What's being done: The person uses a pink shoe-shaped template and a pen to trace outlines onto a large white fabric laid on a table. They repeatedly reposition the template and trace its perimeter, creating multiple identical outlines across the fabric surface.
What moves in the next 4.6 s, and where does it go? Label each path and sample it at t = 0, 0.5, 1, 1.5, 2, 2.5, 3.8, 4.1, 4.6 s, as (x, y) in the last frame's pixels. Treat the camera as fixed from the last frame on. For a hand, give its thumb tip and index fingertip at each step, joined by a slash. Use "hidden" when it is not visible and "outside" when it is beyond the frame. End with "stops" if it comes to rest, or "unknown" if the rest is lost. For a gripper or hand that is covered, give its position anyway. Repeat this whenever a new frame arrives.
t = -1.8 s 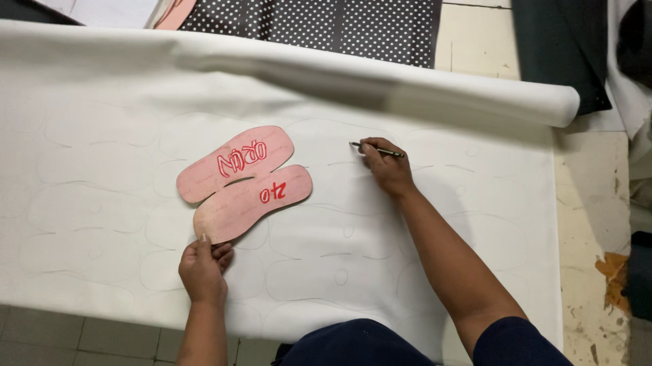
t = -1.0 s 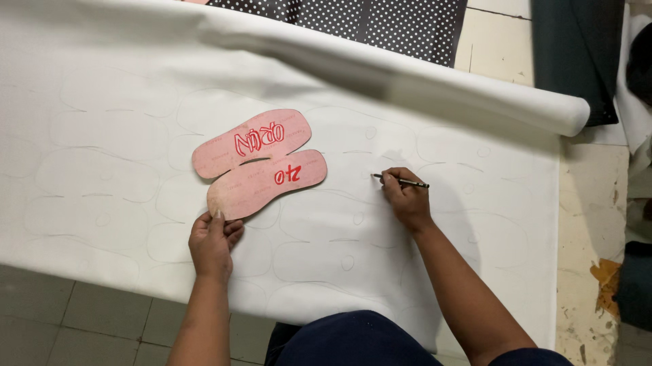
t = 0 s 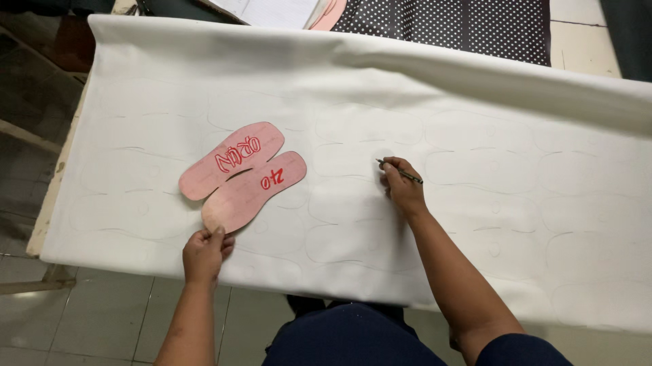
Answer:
pink double shoe-sole template: (242, 177) (245, 176) (246, 177) (150, 137) (148, 141) (151, 152) (166, 198) (172, 200) (202, 160)
black pen: (401, 172) (403, 151) (390, 130) (292, 123) (295, 134) (294, 161) (198, 105) (191, 100) (331, 218)
left hand: (220, 228)/(221, 231) (219, 230)/(223, 236) (220, 231)/(223, 237) (130, 186)/(124, 195) (119, 187)/(125, 194) (124, 198)/(132, 202) (124, 240)/(134, 247) (132, 236)/(138, 246) (164, 200)/(171, 203)
right hand: (386, 166)/(383, 162) (389, 140)/(386, 139) (378, 122)/(373, 122) (278, 114)/(282, 112) (283, 124)/(283, 125) (281, 150)/(283, 150) (187, 102)/(189, 102) (182, 93)/(180, 99) (315, 215)/(322, 212)

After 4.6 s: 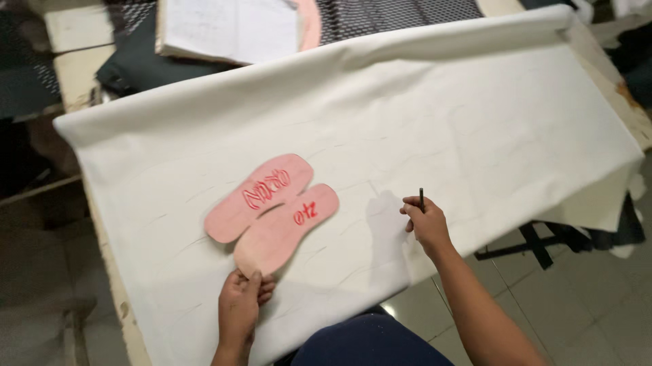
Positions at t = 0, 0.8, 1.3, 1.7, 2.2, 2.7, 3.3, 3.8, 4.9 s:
pink double shoe-sole template: (272, 213) (285, 207) stops
black pen: (422, 201) (492, 268) (457, 282) (427, 267) hidden hidden (549, 359) outside outside
large white fabric: (357, 168) (357, 168) (370, 169) (354, 168) (358, 180) (391, 198) (396, 201) (405, 209) (413, 206)
left hand: (258, 273)/(260, 273) (328, 336)/(328, 334) (321, 343)/(311, 336) (276, 331)/(264, 325) (268, 327)/(260, 328) (312, 340)/(285, 331) outside/(411, 355) outside/(484, 352) (506, 278)/(483, 242)
right hand: (408, 206)/(405, 202) (487, 249)/(476, 253) (454, 260)/(445, 261) (431, 246)/(419, 242) (436, 256)/(424, 248) (533, 305)/(508, 295) (544, 333)/(537, 337) (563, 348)/(567, 356) (559, 352)/(563, 363)

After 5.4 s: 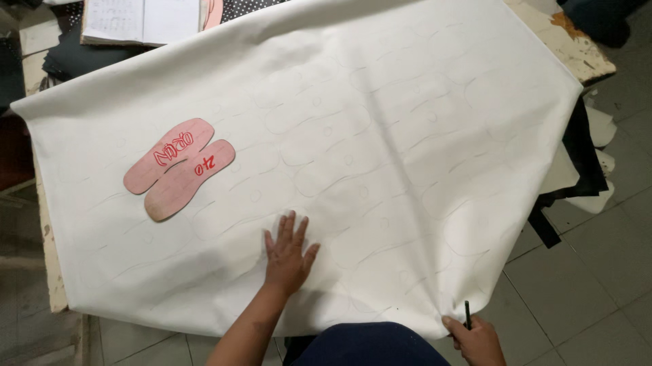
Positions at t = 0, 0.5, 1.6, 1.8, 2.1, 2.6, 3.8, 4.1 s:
pink double shoe-sole template: (179, 168) (193, 187) (209, 200) (217, 197) (223, 176) (228, 167) (205, 172) (205, 172)
black pen: (469, 318) (475, 325) (443, 301) (398, 233) (334, 182) (307, 135) (270, 107) (293, 65)
large white fabric: (311, 163) (317, 163) (328, 148) (331, 126) (331, 107) (327, 117) (320, 129) (306, 119)
left hand: (317, 246)/(304, 218) (249, 207)/(221, 188) (235, 243)/(221, 215) (241, 242)/(222, 212) (243, 210)/(244, 191) (244, 206)/(234, 184) (185, 166)/(171, 150) (162, 173)/(145, 157)
right hand: (443, 316)/(452, 332) (448, 322)/(459, 331) (427, 292)/(436, 301) (385, 231)/(390, 230) (324, 185)/(324, 173) (298, 140)/(304, 135) (275, 106)/(266, 99) (292, 78)/(290, 64)

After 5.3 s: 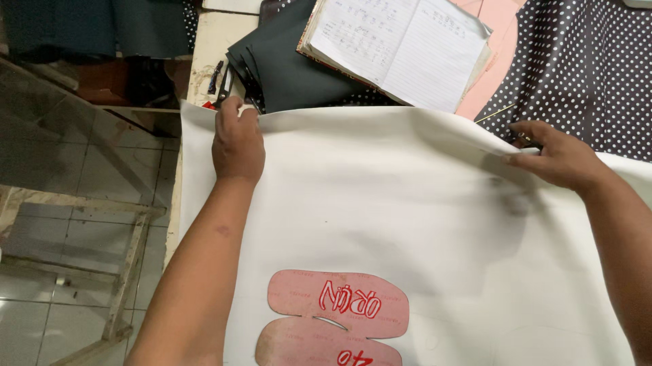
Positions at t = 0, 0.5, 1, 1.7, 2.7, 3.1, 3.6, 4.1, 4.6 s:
pink double shoe-sole template: (335, 323) (335, 307) (340, 268) (305, 182) (298, 191) (280, 197) (278, 201) stops
black pen: (525, 140) (453, 237) (420, 319) (370, 216) (373, 229) (363, 221) (363, 223) stops
large white fabric: (458, 259) (457, 242) stops
left hand: (256, 121)/(255, 116) (299, 315)/(285, 286) (295, 315)/(273, 278) (247, 272)/(240, 243) (245, 243)/(235, 221) (229, 242)/(219, 222) (228, 242)/(219, 225) (225, 243)/(215, 226) (221, 244)/(214, 228)
right hand: (506, 162)/(515, 129) (433, 236)/(443, 236) (389, 311)/(388, 310) (350, 226)/(365, 206) (345, 231)/(367, 219) (339, 235)/(359, 219) (341, 236)/(362, 216) (342, 235)/(358, 217) (339, 239)/(356, 221)

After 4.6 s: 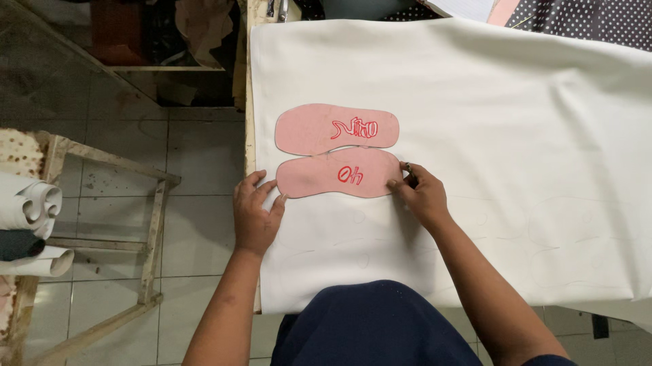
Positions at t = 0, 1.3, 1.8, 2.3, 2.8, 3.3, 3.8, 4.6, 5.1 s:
black pen: (409, 171) (407, 172) (457, 201) (460, 233) (465, 234) (468, 243) (465, 175) (478, 19) (486, 1)
large white fabric: (484, 173) (484, 173) (486, 170) (496, 176) (498, 181) (510, 186) (468, 156) stops
open notebook: (458, 7) (458, 7) (458, 7) (458, 7) (458, 7) (458, 7) (458, 7) outside outside
left hand: (284, 198)/(276, 182) (281, 197)/(274, 184) (291, 225)/(270, 198) (304, 249)/(273, 218) (283, 247)/(257, 226) (276, 241)/(251, 229) (268, 218)/(251, 211) (259, 241)/(245, 234) unknown
right hand: (390, 183)/(401, 168) (388, 182)/(403, 171) (447, 198)/(470, 180) (454, 230)/(472, 211) (459, 232)/(473, 212) (460, 241)/(470, 228) (452, 175)/(461, 172) outside/(458, 9) (461, 1)/(475, 3)

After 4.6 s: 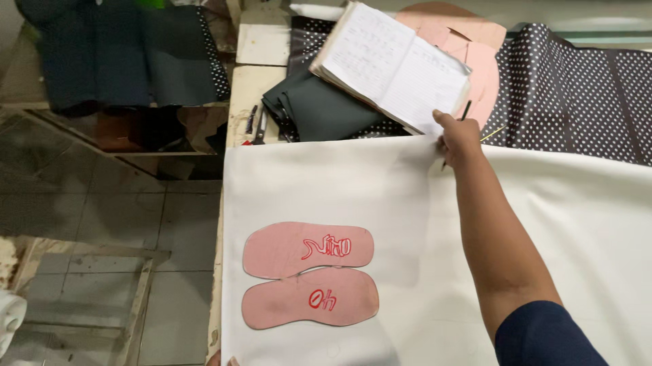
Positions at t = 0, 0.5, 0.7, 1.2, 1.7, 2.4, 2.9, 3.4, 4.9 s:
pink double shoe-sole template: (310, 273) (310, 273) (310, 273) (310, 273) (310, 273) (310, 273) (310, 273) (310, 273) (298, 264)
black pen: (457, 132) (465, 115) (482, 137) (419, 201) (410, 249) (391, 340) outside (401, 353) (386, 284)
open notebook: (393, 67) (364, 71) (364, 71) (364, 71) (364, 71) (364, 71) (364, 71) (364, 71) hidden
right hand: (430, 108)/(438, 122) (441, 115)/(455, 114) (462, 116)/(480, 120) (399, 209)/(406, 203) (391, 263)/(401, 238) (376, 348)/(386, 319) outside/(387, 349) (387, 355)/(394, 337) (369, 293)/(377, 272)

